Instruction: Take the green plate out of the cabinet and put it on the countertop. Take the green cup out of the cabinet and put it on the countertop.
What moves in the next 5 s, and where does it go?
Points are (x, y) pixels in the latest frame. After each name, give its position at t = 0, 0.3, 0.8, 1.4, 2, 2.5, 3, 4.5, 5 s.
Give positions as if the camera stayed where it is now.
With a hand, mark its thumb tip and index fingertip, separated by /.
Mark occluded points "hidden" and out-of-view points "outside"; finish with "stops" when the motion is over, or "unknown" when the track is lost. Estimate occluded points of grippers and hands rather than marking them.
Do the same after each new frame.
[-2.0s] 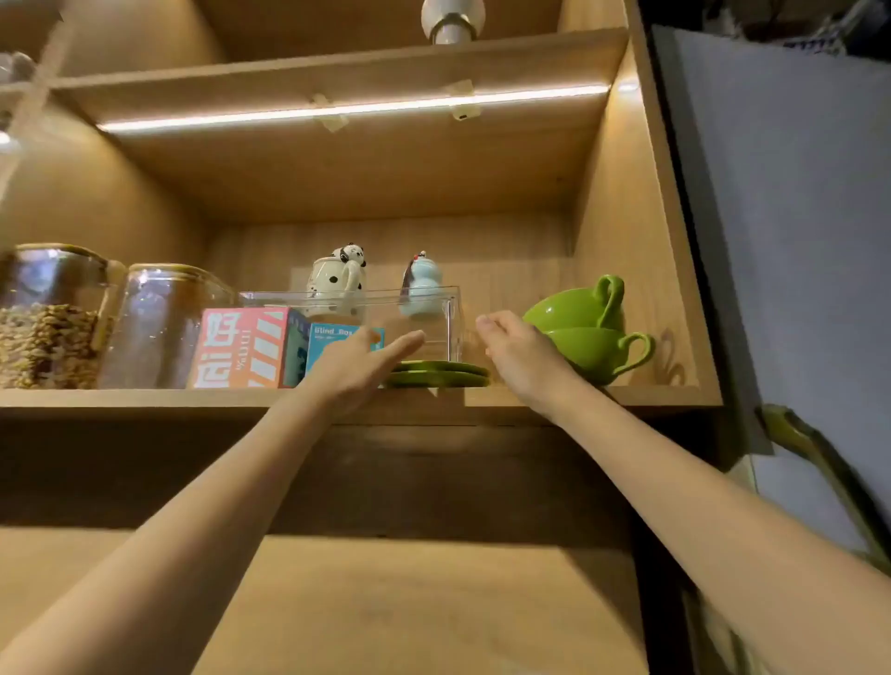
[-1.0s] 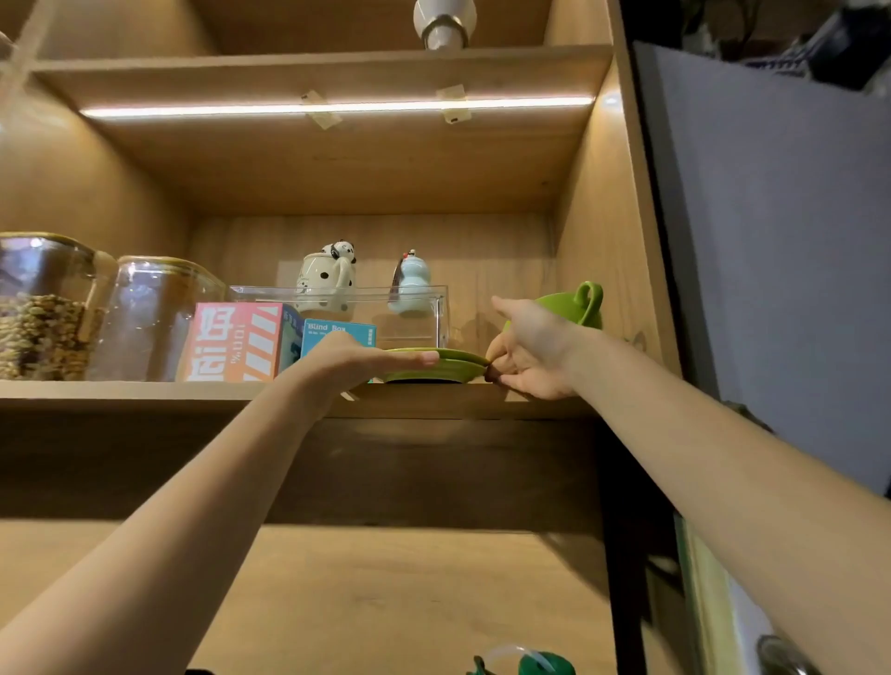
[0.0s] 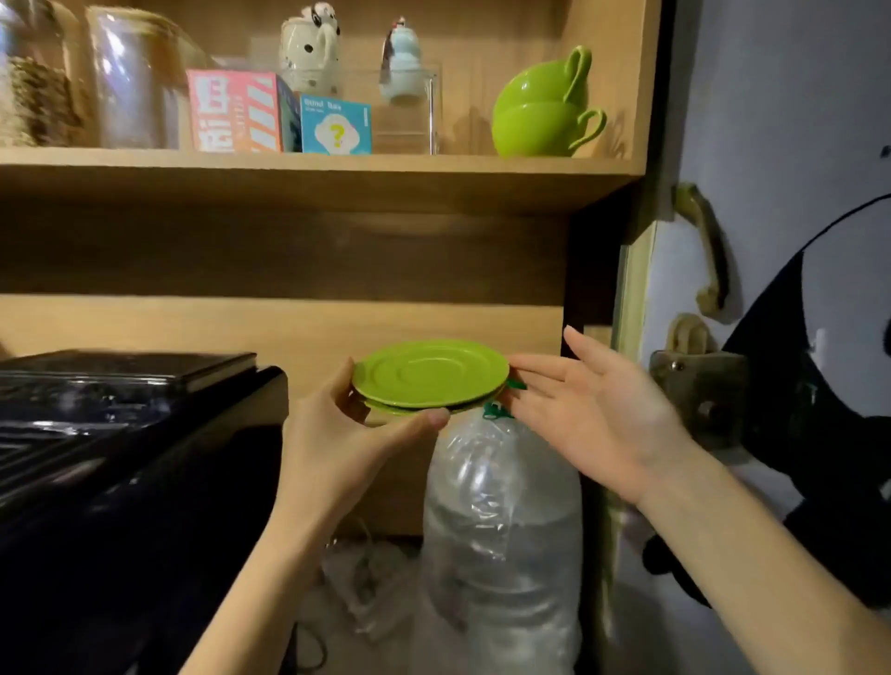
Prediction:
green saucer: (430, 373) (387, 564) outside outside stops
green cup: (540, 86) (540, 86) (540, 86) (540, 86) (540, 86) (540, 86) (540, 86) (546, 81) (547, 47)
green cup: (537, 131) (537, 131) (537, 131) (537, 131) (537, 131) (537, 131) (537, 131) (545, 129) (543, 112)
left hand: (457, 417)/(405, 361) (414, 658)/(331, 532) outside outside outside (471, 626)/(474, 650) (538, 313)/(536, 340) (544, 106)/(530, 136) unknown
right hand: (552, 332)/(492, 357) (498, 523)/(448, 532) outside outside outside (483, 636)/(472, 660) (527, 362)/(512, 363) (607, 52)/(593, 102) (632, 9)/(602, 90)

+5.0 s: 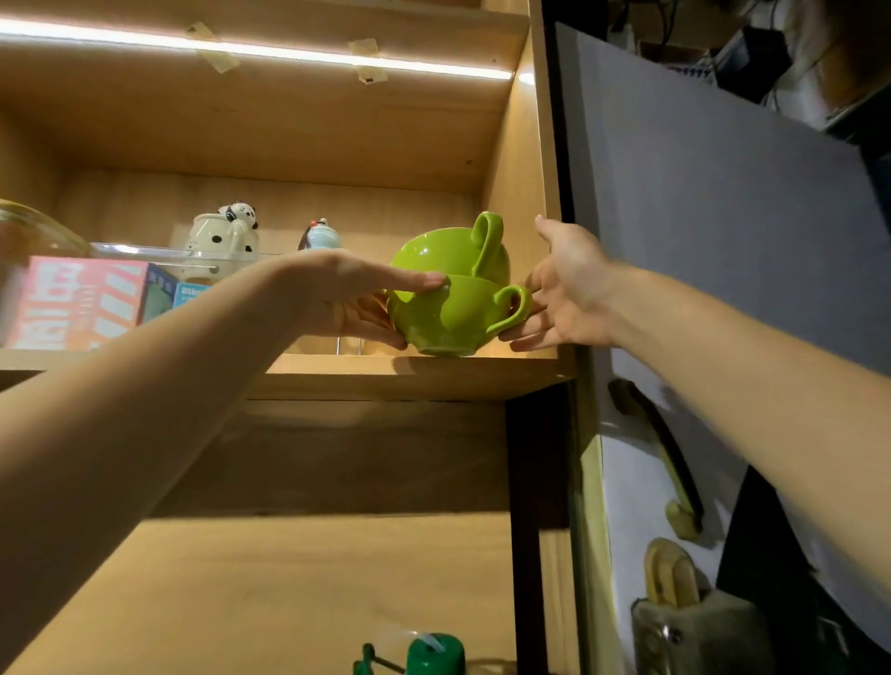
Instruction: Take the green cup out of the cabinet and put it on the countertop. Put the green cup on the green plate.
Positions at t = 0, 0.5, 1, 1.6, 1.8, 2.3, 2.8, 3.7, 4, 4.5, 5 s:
green cup: (450, 253) (453, 324) outside hidden hidden hidden hidden hidden hidden hidden hidden
green cup: (448, 316) (457, 420) outside hidden hidden hidden hidden hidden hidden hidden hidden
right hand: (529, 226)/(514, 293) (594, 269)/(530, 374) outside unknown

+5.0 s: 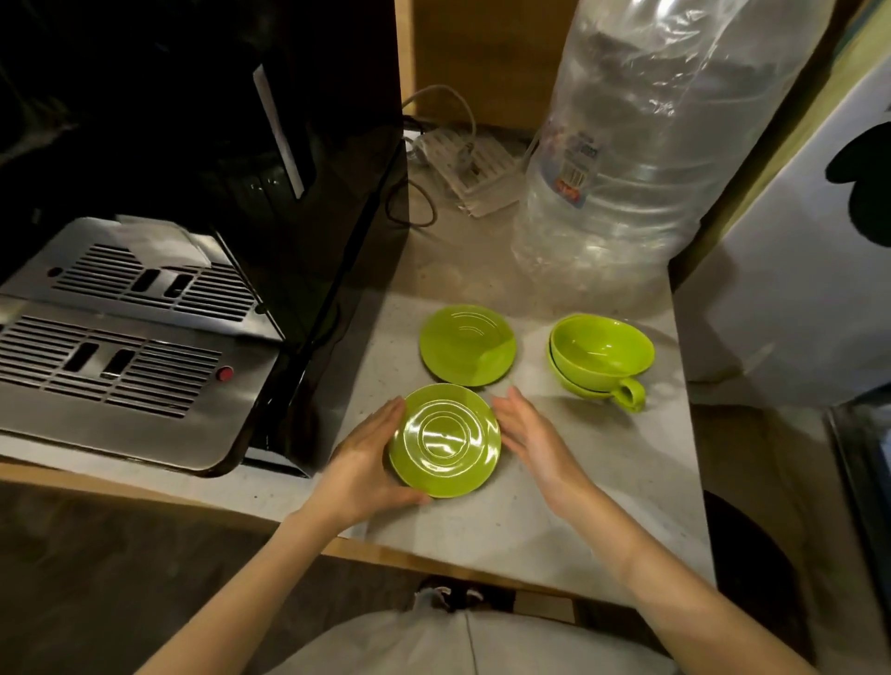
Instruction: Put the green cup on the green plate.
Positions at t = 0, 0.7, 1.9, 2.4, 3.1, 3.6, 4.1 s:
green cup: (601, 351) (601, 351) (596, 349) (517, 305) (469, 329) stops
green cup: (582, 387) (582, 387) (582, 387) (582, 387) (582, 387) (582, 387) (589, 356)
left hand: (441, 498)/(405, 397) (460, 490)/(435, 391) (574, 356)/(568, 336) (492, 322)/(473, 283) (447, 346)/(424, 309) (469, 324)/(439, 291) (585, 384)/(568, 383)
right hand: (506, 394)/(482, 402) (520, 393)/(503, 400) (643, 359)/(648, 364) (557, 318)/(563, 316) (504, 336)/(509, 337) (526, 332)/(520, 337) (634, 358)/(635, 355)

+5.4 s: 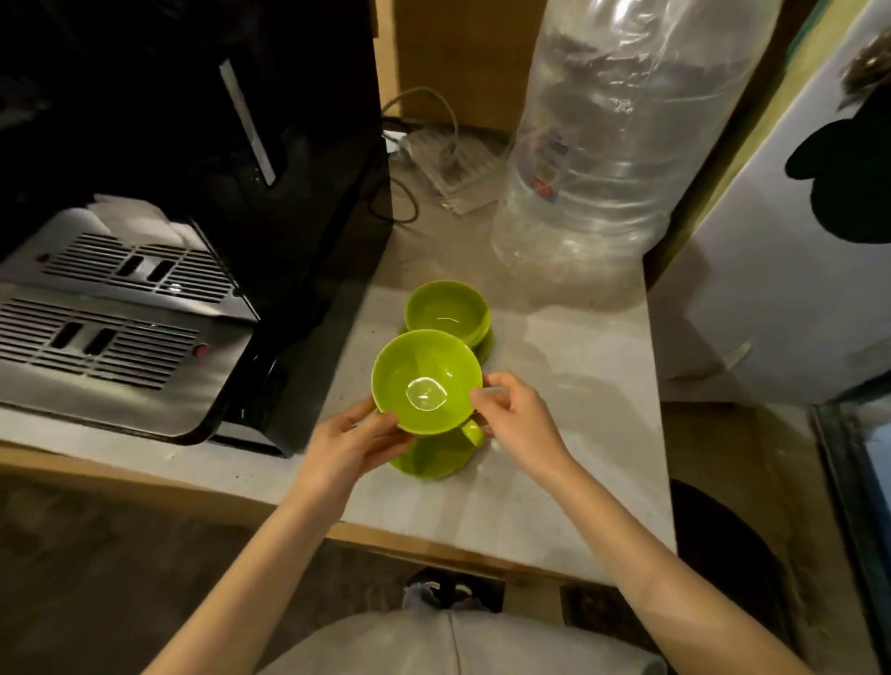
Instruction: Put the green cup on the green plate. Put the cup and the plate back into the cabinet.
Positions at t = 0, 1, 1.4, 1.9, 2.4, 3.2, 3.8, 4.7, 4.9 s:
green saucer: (433, 451) (433, 451) (425, 462) (444, 467) (549, 261) hidden hidden hidden hidden
green cup: (426, 381) (427, 409) (427, 409) (448, 410) (569, 174) hidden hidden hidden hidden
left hand: (397, 414)/(404, 393) (368, 419)/(371, 427) (387, 443)/(386, 445) (402, 442)/(408, 444) (482, 224)/(499, 226) unknown
right hand: (467, 391)/(470, 387) (493, 398)/(486, 405) (477, 427)/(475, 421) (496, 433)/(500, 427) (638, 226)/(638, 231) unknown

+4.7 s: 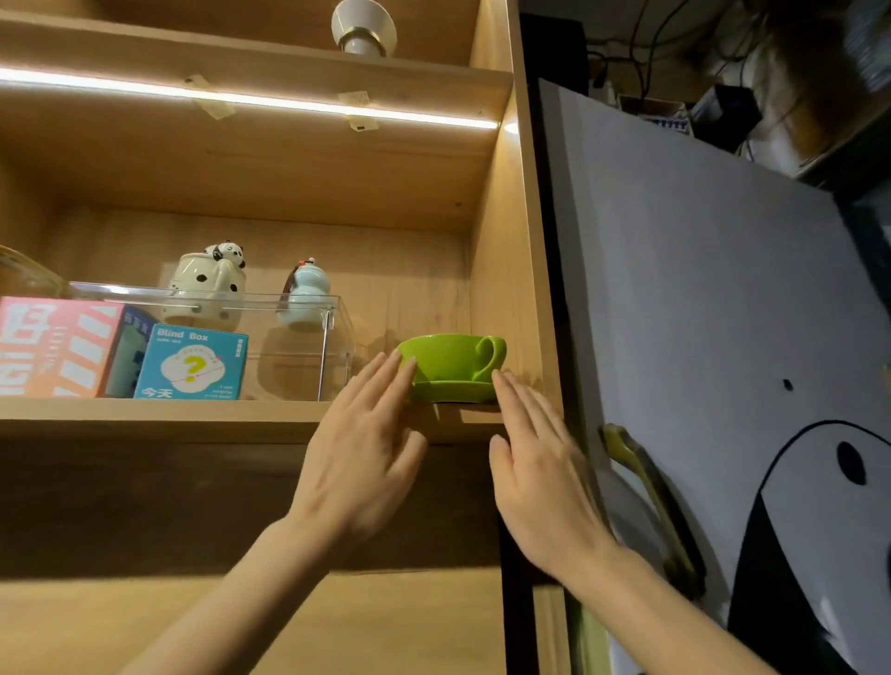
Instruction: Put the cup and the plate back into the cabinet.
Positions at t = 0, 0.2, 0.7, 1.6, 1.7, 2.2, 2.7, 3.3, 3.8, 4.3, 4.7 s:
green cup: hidden hidden hidden hidden hidden hidden hidden hidden hidden outside (262, 551)
left hand: (426, 419)/(419, 342) (430, 453)/(414, 354) (437, 457)/(418, 362) outside outside unknown
right hand: (490, 424)/(496, 355) (481, 438)/(504, 369) (482, 449)/(498, 405) outside outside unknown

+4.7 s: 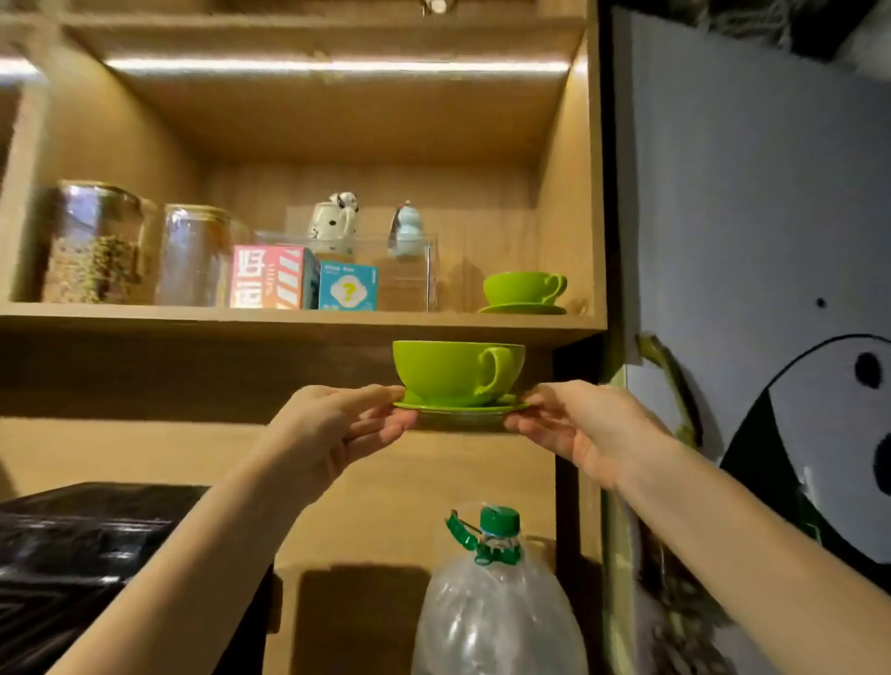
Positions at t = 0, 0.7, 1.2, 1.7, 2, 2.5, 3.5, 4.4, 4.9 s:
green saucer: (459, 409) (441, 284) (431, 301) (427, 306) (429, 305) (429, 307) (426, 308) (416, 308) (416, 308)
green cup: (458, 372) (439, 255) (430, 277) (428, 282) (428, 283) stops
left hand: (400, 391)/(409, 399) (398, 277)/(400, 278) (398, 295)/(396, 299) (382, 281)/(383, 298) (415, 337)/(395, 276) (419, 339)/(399, 281) (433, 347)/(421, 286) (508, 324)/(497, 290) (508, 334)/(506, 290)
right hand: (525, 405)/(523, 403) (489, 289)/(485, 282) (472, 300)/(466, 303) (490, 297)/(487, 284) (452, 327)/(461, 282) (441, 329)/(457, 285) (443, 326)/(449, 295) (517, 336)/(520, 284) (544, 341)/(547, 288)

